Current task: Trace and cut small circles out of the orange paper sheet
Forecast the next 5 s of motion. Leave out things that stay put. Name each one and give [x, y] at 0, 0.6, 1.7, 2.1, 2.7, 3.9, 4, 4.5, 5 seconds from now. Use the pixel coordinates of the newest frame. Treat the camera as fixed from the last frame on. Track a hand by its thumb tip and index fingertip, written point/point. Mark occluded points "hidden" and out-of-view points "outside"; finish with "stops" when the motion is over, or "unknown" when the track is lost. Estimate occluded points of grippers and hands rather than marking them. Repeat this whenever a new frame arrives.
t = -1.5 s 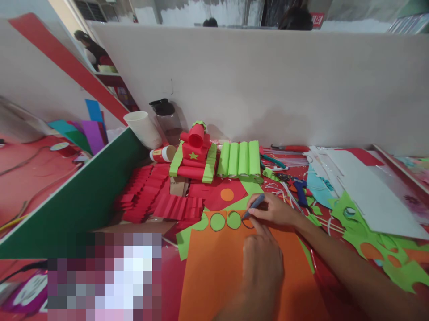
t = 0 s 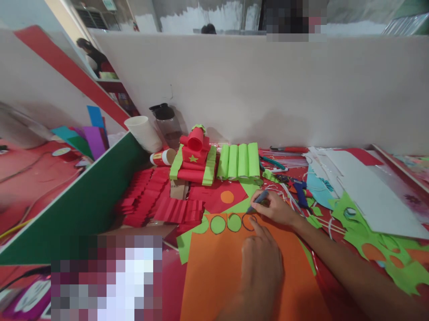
orange paper sheet: [240, 278] [240, 278] [253, 274] [257, 271] stops
blue-grey marker pen: [259, 201] [260, 200] [269, 189] [275, 218] [267, 205] [291, 212] [299, 205] [297, 205] [289, 206]
left hand: [271, 248]/[263, 229] [270, 246]/[262, 230] [248, 236]/[253, 231] [246, 226]/[252, 223] [246, 227]/[247, 221] [261, 211]/[255, 210] [259, 207]/[252, 207] [268, 214]/[254, 210] [263, 214]/[252, 210]
right hand: [253, 205]/[254, 208] [254, 204]/[256, 208] [262, 193]/[261, 195] [271, 218]/[259, 212] [273, 213]/[261, 198] [282, 214]/[276, 204] [290, 206]/[278, 200] [285, 206]/[277, 201] [285, 212]/[277, 205]

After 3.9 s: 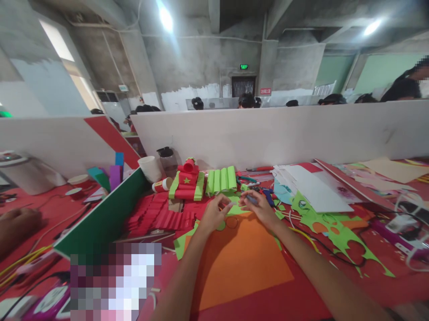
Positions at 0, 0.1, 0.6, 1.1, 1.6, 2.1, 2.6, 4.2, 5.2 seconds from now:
orange paper sheet: [238, 257] [238, 257] [238, 257] [238, 257] [238, 257] [238, 257] [239, 255] [233, 183] [256, 183]
orange-handled scissors: hidden hidden hidden hidden hidden [287, 245] [285, 233] [277, 190] [300, 181]
left hand: [234, 203]/[231, 206] [232, 202]/[229, 205] [237, 203]/[230, 206] [234, 204]/[229, 206] [235, 215]/[234, 214] [233, 224]/[236, 219] [230, 224]/[231, 221] [222, 193]/[216, 193] [232, 198]/[229, 199]
right hand: [244, 200]/[243, 198] [249, 194]/[245, 196] [247, 196]/[245, 197] [245, 198]/[244, 198] [243, 203]/[242, 205] [257, 209]/[251, 209] [285, 233]/[284, 222] [270, 189]/[268, 188] [283, 182]/[289, 171]

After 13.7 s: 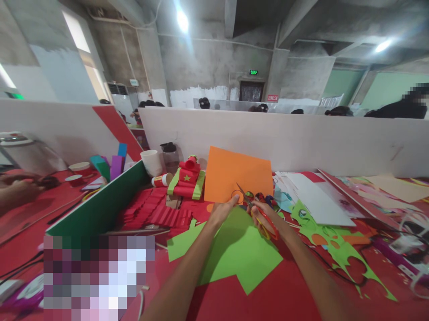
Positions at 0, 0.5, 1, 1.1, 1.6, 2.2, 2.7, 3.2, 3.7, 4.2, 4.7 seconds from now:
orange paper sheet: hidden [240, 178] [241, 178] [242, 178] [243, 179] [246, 181] [248, 180] [242, 176] [250, 181] [252, 182] [256, 184]

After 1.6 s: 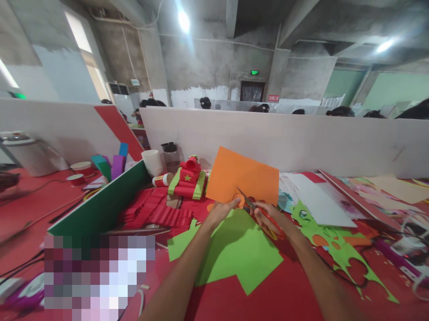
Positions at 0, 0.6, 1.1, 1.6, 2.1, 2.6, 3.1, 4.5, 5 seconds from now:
orange paper sheet: [243, 179] [246, 182] [249, 181] [243, 176] [250, 181] [253, 182] [256, 184] stops
left hand: [240, 199]/[236, 194] [241, 201]/[237, 198] [242, 197]/[239, 196] [241, 190]/[239, 195] [243, 193]/[237, 193] [242, 194]/[235, 193] [240, 193]/[235, 187] [243, 196]/[237, 183] [242, 197]/[237, 187]
right hand: [252, 210]/[251, 215] [253, 212]/[255, 219] [252, 211]/[253, 217] [244, 210]/[243, 211] [248, 209]/[247, 214] [248, 210]/[248, 215] [248, 210]/[247, 214] [249, 211]/[250, 217] [247, 214]/[252, 218]

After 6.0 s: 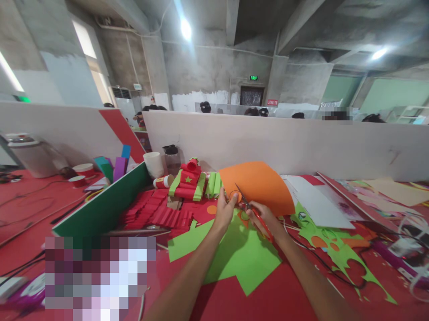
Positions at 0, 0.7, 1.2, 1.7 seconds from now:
left hand: [240, 192]/[234, 190] [241, 196]/[233, 181] stops

